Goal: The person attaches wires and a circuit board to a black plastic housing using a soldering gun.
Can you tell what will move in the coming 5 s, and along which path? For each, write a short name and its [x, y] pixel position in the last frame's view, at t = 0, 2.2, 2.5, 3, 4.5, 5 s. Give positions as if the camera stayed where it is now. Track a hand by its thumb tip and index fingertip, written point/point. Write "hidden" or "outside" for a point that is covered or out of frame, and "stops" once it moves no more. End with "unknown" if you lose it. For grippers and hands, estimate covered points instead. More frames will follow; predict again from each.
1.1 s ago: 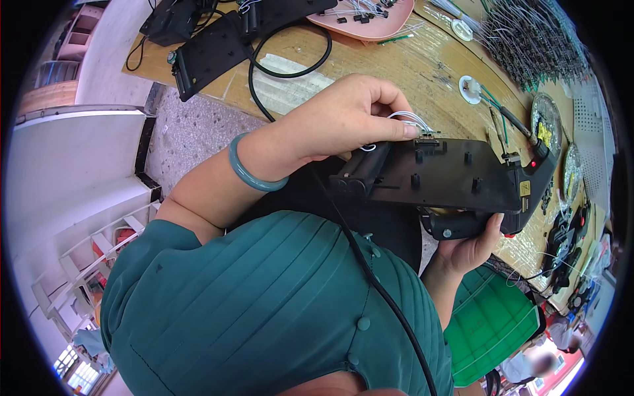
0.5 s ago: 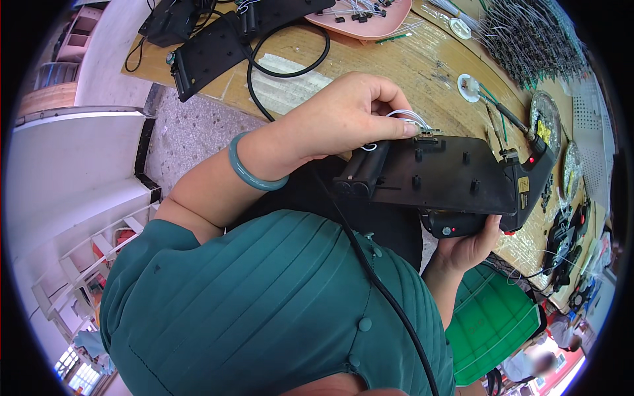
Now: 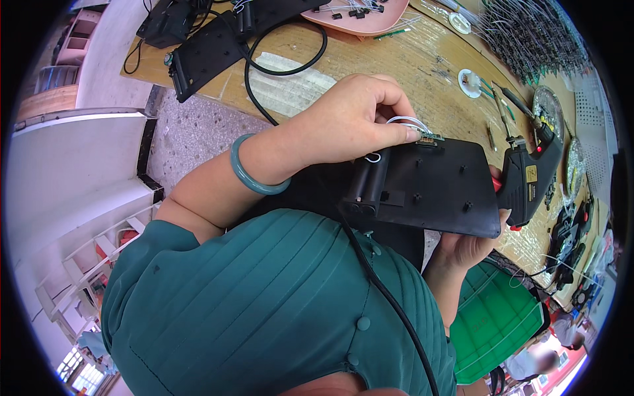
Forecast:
black soldering gun: [525, 181] [468, 203] [467, 202] [467, 201] [466, 201] [472, 207]
black plastic housing: [428, 185] [401, 165] stops
small green circuit board with white wires: [428, 137] [414, 124] stops
left hand: [407, 136]/[406, 127] [400, 126]/[398, 116] stops
right hand: [507, 210]/[502, 174] [441, 224]/[463, 207] [439, 224]/[462, 206] [439, 223]/[460, 206] [439, 223]/[460, 205] [447, 227]/[466, 210]

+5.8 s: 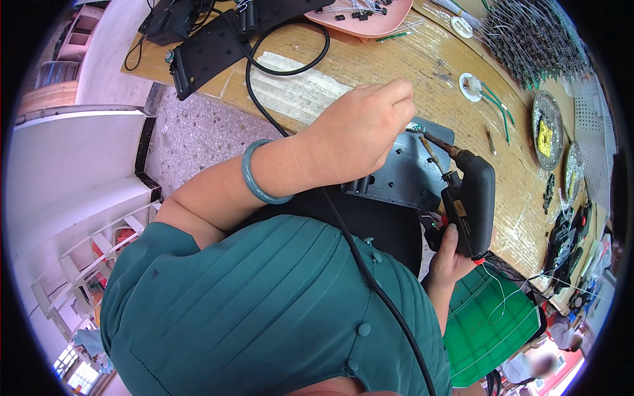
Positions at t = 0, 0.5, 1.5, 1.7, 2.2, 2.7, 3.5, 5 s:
black soldering gun: [472, 206] [467, 207] [492, 210] [497, 207] [522, 168] [516, 155] [520, 163] [472, 179]
black plastic housing: [401, 168] [401, 168] [405, 164] [406, 164] [420, 156] [422, 159] [418, 160] [401, 139]
small green circuit board with white wires: [416, 128] [420, 128] [409, 126] [415, 128] [417, 119] [416, 129] [416, 128] [408, 101]
left hand: [396, 127]/[401, 118] [397, 126]/[401, 120] [400, 153]/[411, 110] [381, 203]/[415, 122] [356, 191]/[400, 115] [354, 144]/[398, 89] [357, 188]/[395, 122] [392, 103]/[389, 92]
right hand: [443, 227]/[464, 211] [440, 226]/[463, 211] [472, 225]/[474, 205] [478, 223]/[479, 201] [499, 189]/[500, 162] [481, 178]/[494, 157] [486, 181]/[495, 159] [441, 205]/[469, 186]

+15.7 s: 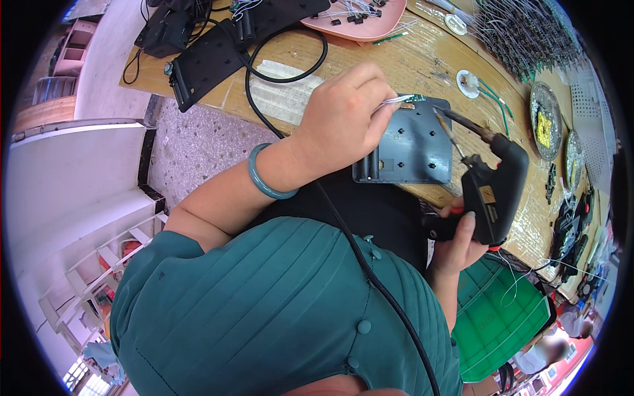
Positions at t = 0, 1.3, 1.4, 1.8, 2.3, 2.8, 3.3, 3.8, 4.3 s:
black soldering gun: [494, 194] [482, 178] [482, 177] [478, 171] [486, 178] [479, 171] [478, 171] [496, 185] [579, 217]
small green circuit board with white wires: [415, 98] [406, 90] [405, 90] [406, 91] [406, 92] [407, 91] [404, 92] [409, 91] [400, 89]
left hand: [391, 106]/[387, 100] [383, 95]/[379, 100] [383, 95]/[379, 100] [385, 97]/[380, 99] [384, 98]/[378, 98] [386, 99]/[379, 98] [388, 100]/[379, 98] [391, 99]/[382, 97] [378, 94]/[376, 97]
right hand: [463, 212]/[475, 189] [457, 204]/[474, 182] [456, 203]/[474, 181] [454, 199]/[477, 176] [464, 202]/[465, 182] [454, 198]/[473, 175] [452, 197]/[478, 177] [477, 210]/[474, 185] [565, 222]/[566, 212]

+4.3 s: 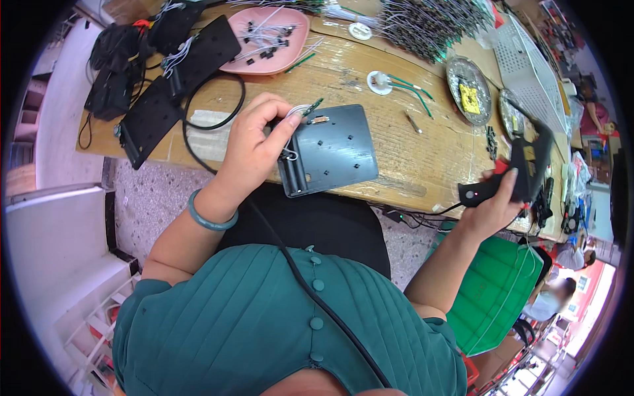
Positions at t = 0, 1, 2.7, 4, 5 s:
black soldering gun: [528, 160] [412, 171] [407, 162] [405, 157] hidden
small green circuit board with white wires: [312, 107] [319, 110] [302, 112] stops
left hand: [293, 117]/[293, 120] [301, 119]/[302, 127] [298, 134]/[293, 137] stops
right hand: [514, 170]/[513, 161] [389, 202]/[403, 169] [395, 192]/[381, 177] [396, 187]/[385, 166] unknown

